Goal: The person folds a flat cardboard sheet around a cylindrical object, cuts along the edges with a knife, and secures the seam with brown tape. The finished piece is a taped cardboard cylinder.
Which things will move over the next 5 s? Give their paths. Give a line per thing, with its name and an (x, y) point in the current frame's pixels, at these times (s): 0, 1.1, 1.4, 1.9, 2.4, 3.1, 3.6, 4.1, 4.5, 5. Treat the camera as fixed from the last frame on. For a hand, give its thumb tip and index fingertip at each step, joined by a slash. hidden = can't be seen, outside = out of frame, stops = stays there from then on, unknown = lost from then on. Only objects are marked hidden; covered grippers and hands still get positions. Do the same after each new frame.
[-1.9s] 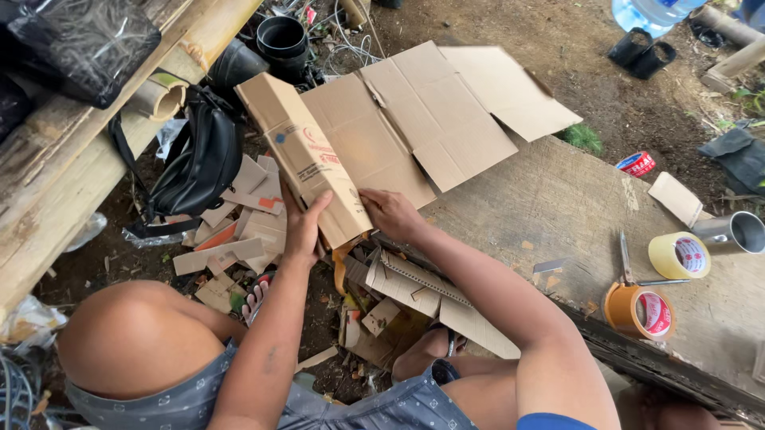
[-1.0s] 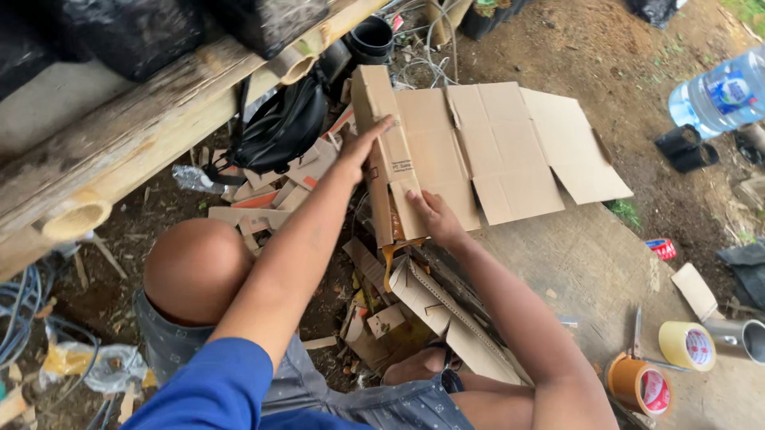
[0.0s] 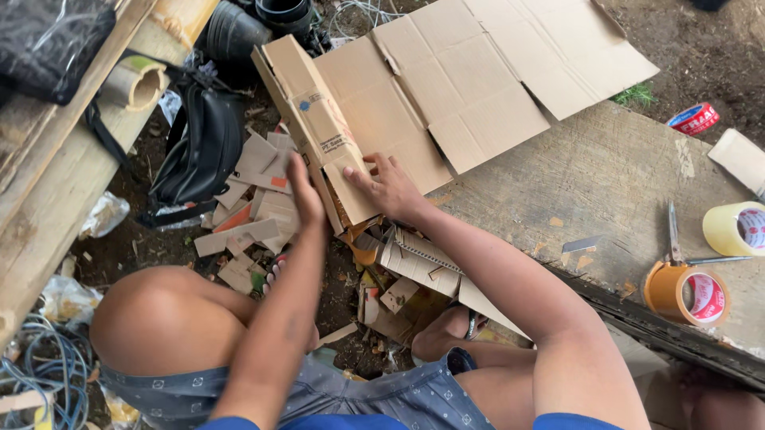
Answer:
partly rolled cardboard sheet: (388, 110) (433, 113) (429, 122) (467, 131) (438, 142) (440, 150) (452, 143) (454, 135) (444, 140) (451, 143)
left hand: (288, 153)/(302, 137) (357, 180)/(339, 149) (361, 178)/(351, 145) (382, 176)/(366, 144) (390, 180)/(351, 132) (383, 186)/(352, 146) (382, 184)/(346, 140) (384, 178)/(389, 139) (402, 207)/(392, 140) (400, 208)/(398, 143)
right hand: (348, 170)/(370, 161) (593, 103)/(618, 93) (583, 171)/(577, 137) (575, 236)/(573, 183) (409, 191)/(415, 168) (390, 172)/(393, 191) (388, 170)/(393, 170) (412, 193)/(407, 163) (403, 214)/(404, 170) (406, 219)/(409, 184)

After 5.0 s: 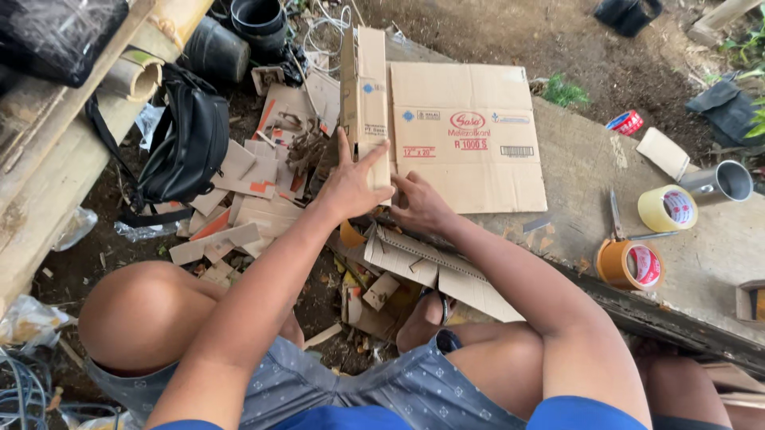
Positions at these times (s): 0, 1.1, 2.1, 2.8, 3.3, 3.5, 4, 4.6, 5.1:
partly rolled cardboard sheet: (430, 131) (490, 133) (474, 140) (456, 141) (458, 143) (451, 135) (463, 137) (471, 125) (474, 124)
small cutter blade: (537, 223) (537, 223) (525, 249) hidden hidden hidden hidden (418, 150) (422, 112)
left hand: (392, 190)/(386, 133) (403, 161)/(397, 119) (384, 162)/(391, 123) (379, 162)/(357, 114) (379, 172)/(357, 123) (376, 164)/(354, 117) (394, 159)/(373, 106) (390, 164)/(384, 115) (389, 162)/(389, 117)
right hand: (395, 204)/(394, 174) (761, 162)/(763, 145) (526, 257)/(527, 244) (531, 227)/(530, 219) (369, 109)/(389, 126) (369, 106)/(381, 126) (391, 105)/(403, 124) (440, 142)/(428, 148) (439, 119)/(440, 111)

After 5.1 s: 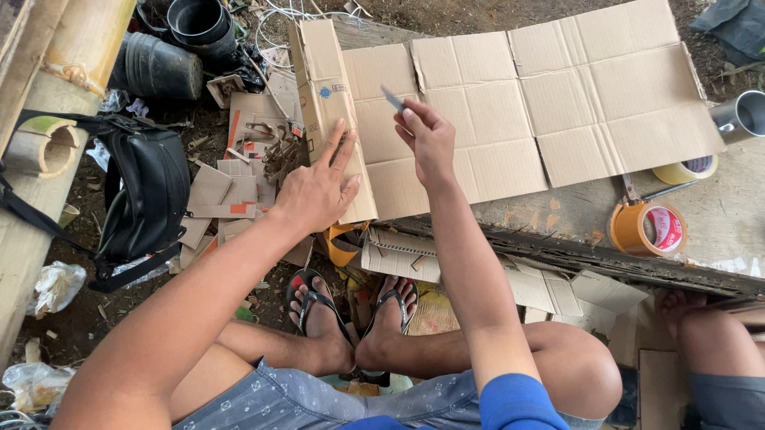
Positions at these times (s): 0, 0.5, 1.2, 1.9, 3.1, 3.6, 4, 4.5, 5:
partly rolled cardboard sheet: (448, 119) (444, 116) (436, 129) (451, 111) (445, 103) (443, 106) (446, 106) (453, 115) (460, 139)
small cutter blade: (393, 99) (394, 142) (394, 136) (367, 63) hidden hidden hidden (349, 85) (362, 135)
right hand: (410, 113)/(409, 103) (394, 162)/(388, 154) (381, 160)/(380, 146) (371, 66)/(378, 71) (351, 60)/(353, 63) unknown

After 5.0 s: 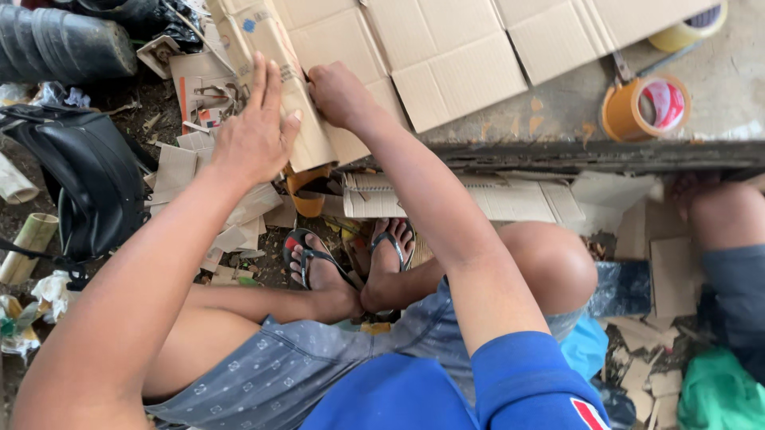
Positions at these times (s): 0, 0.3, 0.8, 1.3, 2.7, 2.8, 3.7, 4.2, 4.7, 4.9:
partly rolled cardboard sheet: (400, 54) (403, 56) (398, 40) (391, 36) (394, 23) (389, 27) (379, 30) (397, 47) (413, 50) (415, 48)
small cutter blade: (306, 76) (324, 131) (491, 101) (506, 125) stops
left hand: (293, 116)/(265, 62) (292, 117)/(263, 62) (297, 118)/(237, 61) (295, 124)/(233, 79) (300, 104)/(222, 53) (307, 101)/(227, 48) (294, 99)/(237, 76) (315, 117)/(274, 61) (301, 100)/(282, 56) (302, 100)/(282, 58)
right hand: (310, 83)/(316, 92) (329, 140)/(337, 147) (505, 115)/(505, 115) (297, 95)/(307, 111) (307, 83)/(313, 90) (317, 82)/(318, 101) (314, 92)/(324, 103) (321, 93)/(314, 93) (496, 131)/(494, 125) (503, 138)/(511, 120)

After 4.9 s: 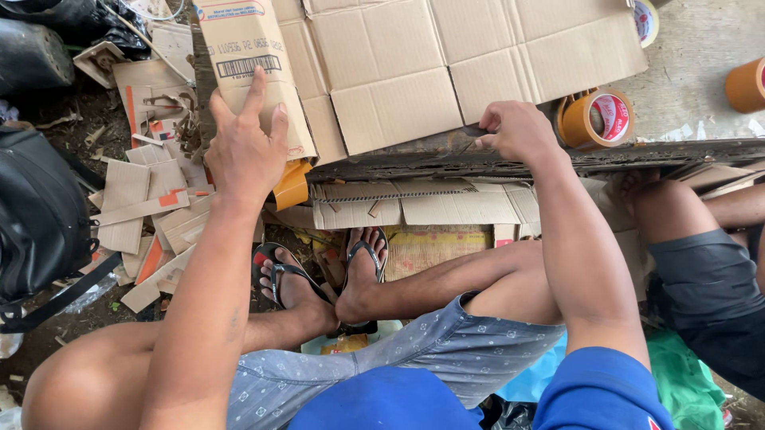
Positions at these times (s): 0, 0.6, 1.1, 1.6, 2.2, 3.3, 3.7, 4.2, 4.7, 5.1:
partly rolled cardboard sheet: (394, 60) (386, 56) (394, 53) (382, 28) (382, 35) (380, 72) (402, 46) (379, 45) (364, 55) (367, 46)
small cutter blade: (476, 130) (471, 129) outside outside (271, 1) (300, 37) (313, 52) (321, 57) (323, 61) (336, 55)
left hand: (281, 112)/(258, 69) (280, 115)/(254, 72) (275, 113)/(250, 72) (279, 108)/(256, 72) (277, 110)/(255, 73) (263, 115)/(228, 67) (275, 115)/(221, 82) (277, 115)/(218, 86) (292, 99)/(223, 79) (272, 91)/(250, 63)
right hand: (480, 145)/(487, 127) (468, 136)/(474, 139) (290, 6)/(290, 6) outside (277, 3)/(282, 10) (356, 159)/(361, 165) (276, 81)/(310, 82) (280, 78)/(307, 88) (293, 85)/(308, 95) (322, 76)/(323, 89)

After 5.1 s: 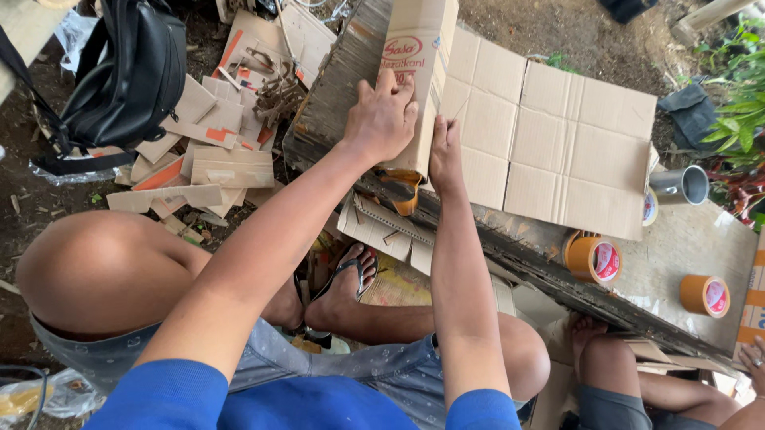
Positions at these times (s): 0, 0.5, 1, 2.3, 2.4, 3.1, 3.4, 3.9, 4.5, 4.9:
partly rolled cardboard sheet: (496, 119) (496, 125) (505, 125) (483, 104) (484, 107) (492, 113) (488, 108) (470, 97) (459, 109) (453, 113)
small cutter blade: (459, 111) (474, 113) (467, 118) (435, 113) (430, 114) (449, 92) (454, 20) (437, 54) hidden hidden
left hand: (417, 107)/(408, 79) (430, 114)/(424, 82) (437, 125)/(440, 86) (415, 117)/(420, 75) (421, 131)/(418, 73) (414, 137)/(412, 70) (420, 130)/(416, 65) (407, 106)/(404, 66) (396, 111)/(394, 71) (385, 112)/(389, 75)
right hand: (443, 119)/(432, 127) (445, 116)/(457, 123) (445, 116)/(452, 135) (409, 131)/(425, 132) (407, 134)/(427, 130) (425, 106)/(449, 105) (420, 35)/(454, 38) (416, 47)/(420, 66) (413, 69)/(405, 71) (409, 70)/(405, 71)

